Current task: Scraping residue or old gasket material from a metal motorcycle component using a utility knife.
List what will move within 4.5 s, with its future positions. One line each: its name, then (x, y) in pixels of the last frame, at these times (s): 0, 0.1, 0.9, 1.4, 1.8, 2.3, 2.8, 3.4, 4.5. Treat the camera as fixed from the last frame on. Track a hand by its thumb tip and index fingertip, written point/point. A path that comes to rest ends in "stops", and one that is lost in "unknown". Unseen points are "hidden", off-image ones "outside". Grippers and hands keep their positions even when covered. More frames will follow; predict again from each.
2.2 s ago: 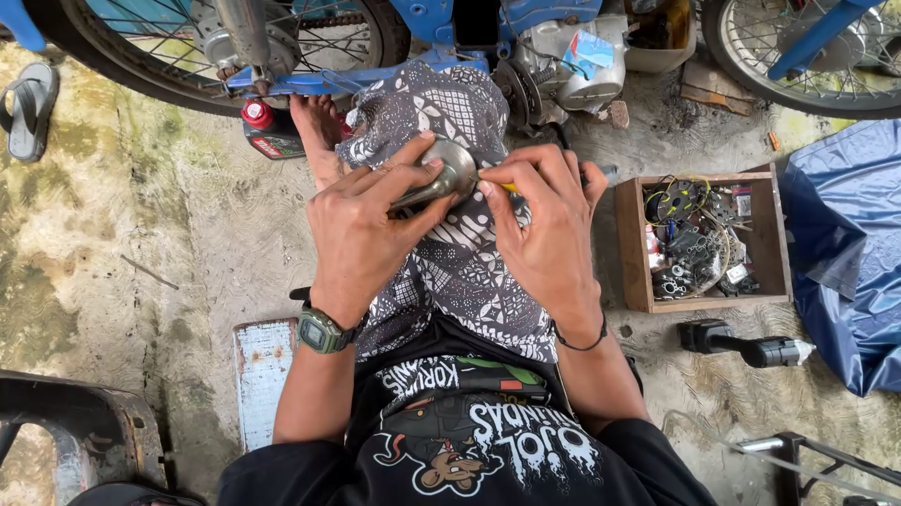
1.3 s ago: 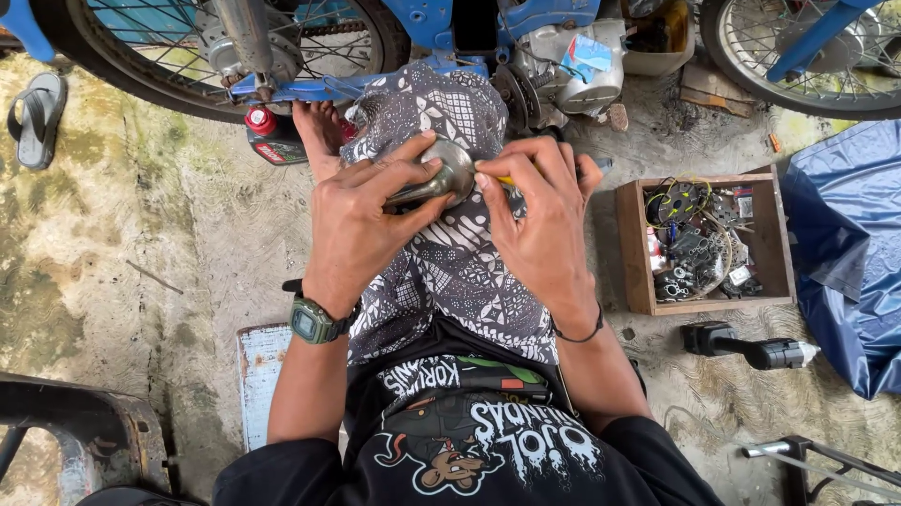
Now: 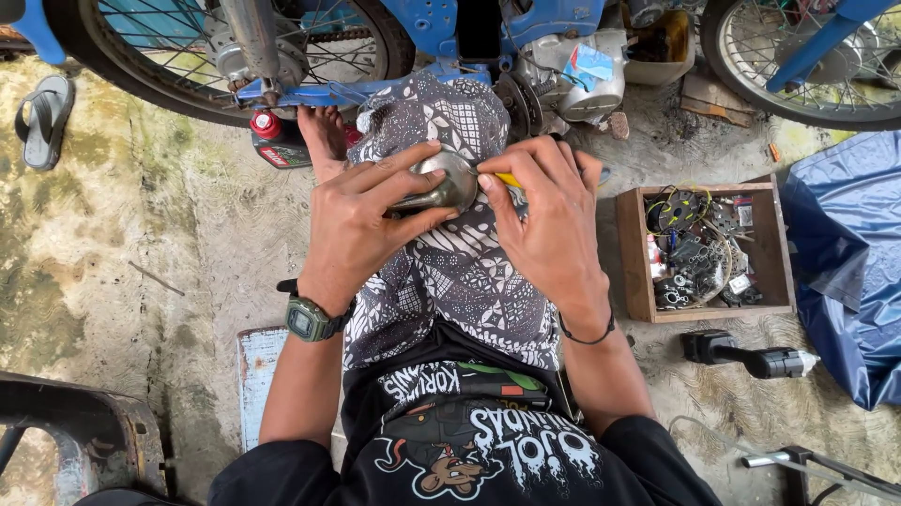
silver flanged metal pipe: (445, 186) (442, 183) (419, 173) (397, 162) (365, 143) (355, 134) (377, 138) (403, 134) (409, 145)
yellow utility knife: (514, 180) (515, 187) (525, 218) (506, 233) (524, 238) (543, 235) (492, 245) (517, 257) (490, 268)
left hand: (443, 204)/(430, 186) (446, 204)/(435, 178) (404, 114)/(358, 74) (409, 144)/(439, 141) (342, 86)/(379, 150) (294, 85)/(359, 117) (390, 111)/(389, 124) (414, 104)/(438, 134) (415, 129)/(436, 144)
right hand: (483, 180)/(482, 171) (486, 188)/(486, 178) (506, 222)/(527, 190) (500, 245)/(506, 222) (533, 239)/(538, 224) (504, 284)/(540, 202) (471, 236)/(484, 203) (479, 219)/(501, 203) (448, 217)/(466, 220)

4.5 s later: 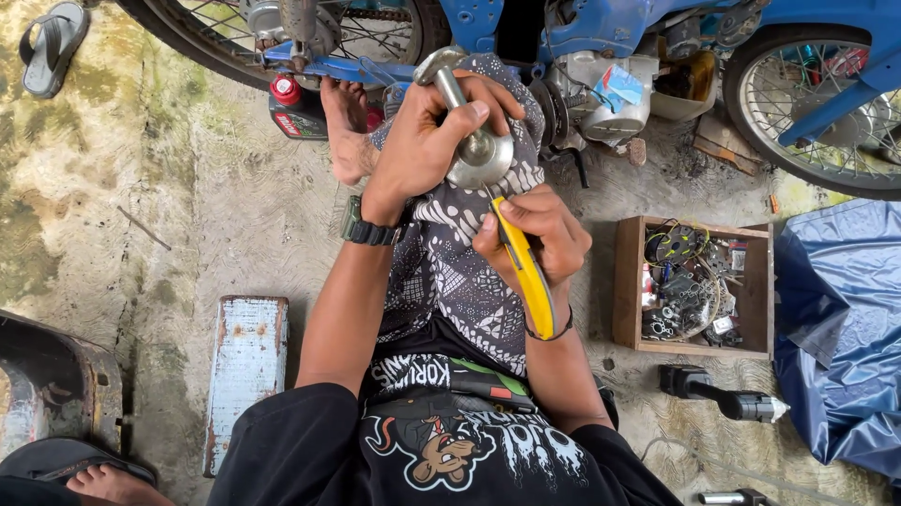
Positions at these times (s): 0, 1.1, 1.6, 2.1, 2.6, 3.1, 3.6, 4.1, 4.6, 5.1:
yellow utility knife: (524, 264) (540, 259) (546, 247) (546, 241) (543, 239) (537, 243) (538, 237) (534, 239) (547, 236) (529, 244)
left hand: (480, 115)/(495, 134) (480, 117)/(500, 132) (485, 108)/(494, 122) (479, 104)/(496, 122) (471, 97)/(493, 118) (464, 99)/(488, 119) (458, 96)/(482, 118) (459, 98)/(484, 120) stops
right hand: (490, 209)/(510, 213) (499, 204)/(519, 212) (509, 193)/(529, 198) (508, 192)/(530, 197) (503, 192)/(527, 198) (493, 196)/(515, 201) (498, 187)/(520, 191) (495, 187)/(518, 195) (504, 191)/(524, 178) (491, 192)/(510, 189)

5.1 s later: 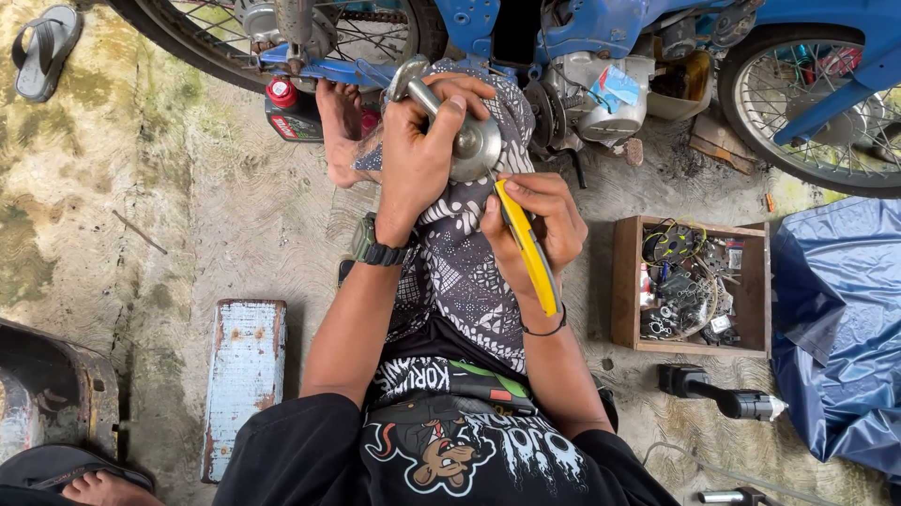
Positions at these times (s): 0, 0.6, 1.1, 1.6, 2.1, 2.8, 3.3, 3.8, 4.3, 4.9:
silver flanged metal pipe: (455, 126) (458, 131) (456, 131) (459, 131) (457, 133) (453, 132) (453, 156) (424, 159) (418, 165) (452, 169)
yellow utility knife: (527, 245) (520, 250) (515, 253) (502, 260) (504, 258) (502, 255) (573, 259) (582, 264) (550, 268) (546, 248)
left hand: (459, 105)/(483, 124) (464, 109)/(486, 125) (460, 112)/(482, 129) (462, 113)/(483, 128) (459, 113)/(478, 130) (457, 113)/(476, 129) (454, 137)/(470, 131) (387, 120)/(447, 116) (351, 120)/(420, 144) (399, 159)/(422, 178)
right hand: (489, 193)/(508, 190) (482, 191)/(504, 204) (479, 194)/(499, 206) (469, 207)/(478, 217) (466, 209)/(479, 219) (467, 203)/(477, 212) (532, 207)/(553, 203) (554, 208)/(564, 203) (531, 217)/(538, 203) (506, 187)/(529, 175)

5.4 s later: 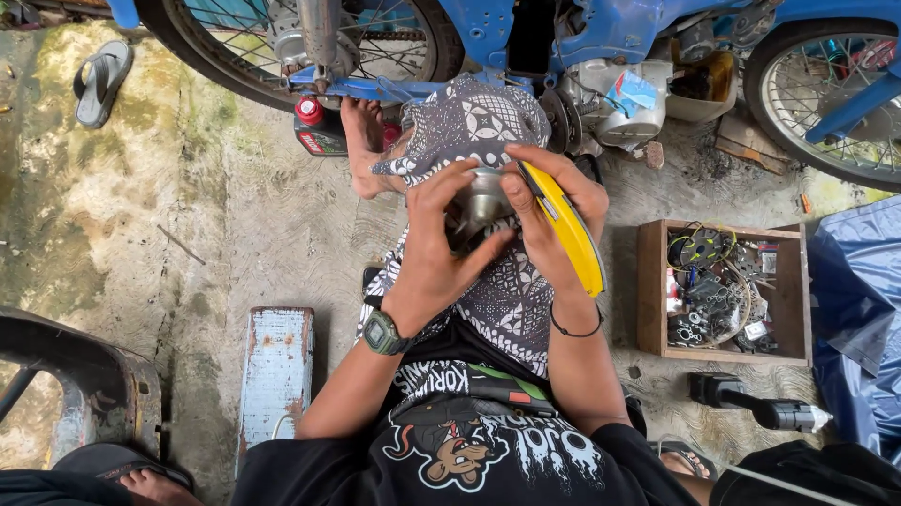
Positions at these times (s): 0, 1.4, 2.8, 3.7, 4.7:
yellow utility knife: (563, 228) (556, 278) (545, 285) stops
left hand: (515, 228)/(473, 169) (496, 223)/(479, 204) (491, 220)/(473, 200) (487, 224)/(476, 200) (481, 222)/(480, 200)
right hand: (501, 173)/(506, 150) (508, 224)/(523, 226) (506, 223)/(519, 229) (498, 231)/(513, 238) (500, 226)/(516, 238)

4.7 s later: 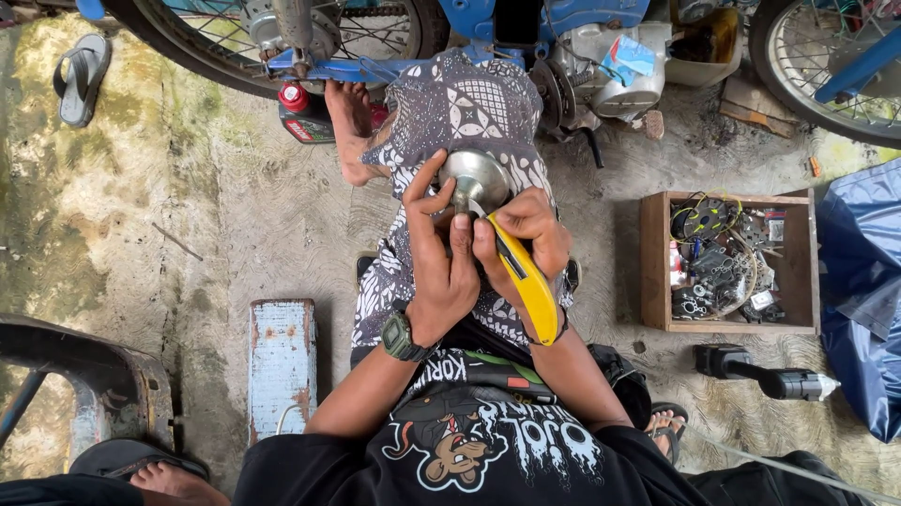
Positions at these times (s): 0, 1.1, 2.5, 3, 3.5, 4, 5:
yellow utility knife: (524, 277) (533, 269) (553, 261) (554, 257) (553, 257) (556, 255) (566, 233)
left hand: (461, 212)/(458, 189) (461, 212)/(458, 184) (467, 211)/(460, 190) (463, 211)/(460, 188) (460, 212)/(451, 201) (459, 213)/(454, 203) (454, 212)/(439, 216)
right hand: (479, 217)/(499, 228) (489, 207)/(505, 216) (490, 210)/(509, 211) (496, 201)/(510, 205) (498, 200)/(510, 204) (490, 204)/(507, 209) (494, 192)/(512, 198)

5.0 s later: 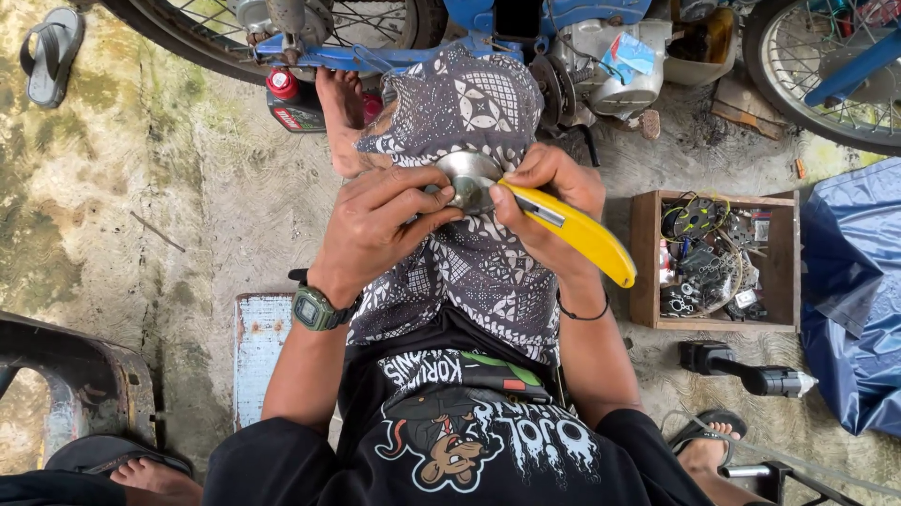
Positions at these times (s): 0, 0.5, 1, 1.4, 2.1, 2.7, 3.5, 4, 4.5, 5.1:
yellow utility knife: (567, 226) (569, 224) (572, 222) (573, 218) (578, 210) (573, 226) (549, 267) (545, 272) (535, 281) (525, 278)
right hand: (496, 183)/(514, 190) (492, 184)/(510, 187) (487, 194)/(506, 195) (490, 185)/(508, 188) (489, 190)/(507, 191) (499, 188)/(514, 190) (488, 209)/(505, 218) (494, 205)/(508, 218) (490, 215)/(501, 227) (489, 209)/(500, 223)

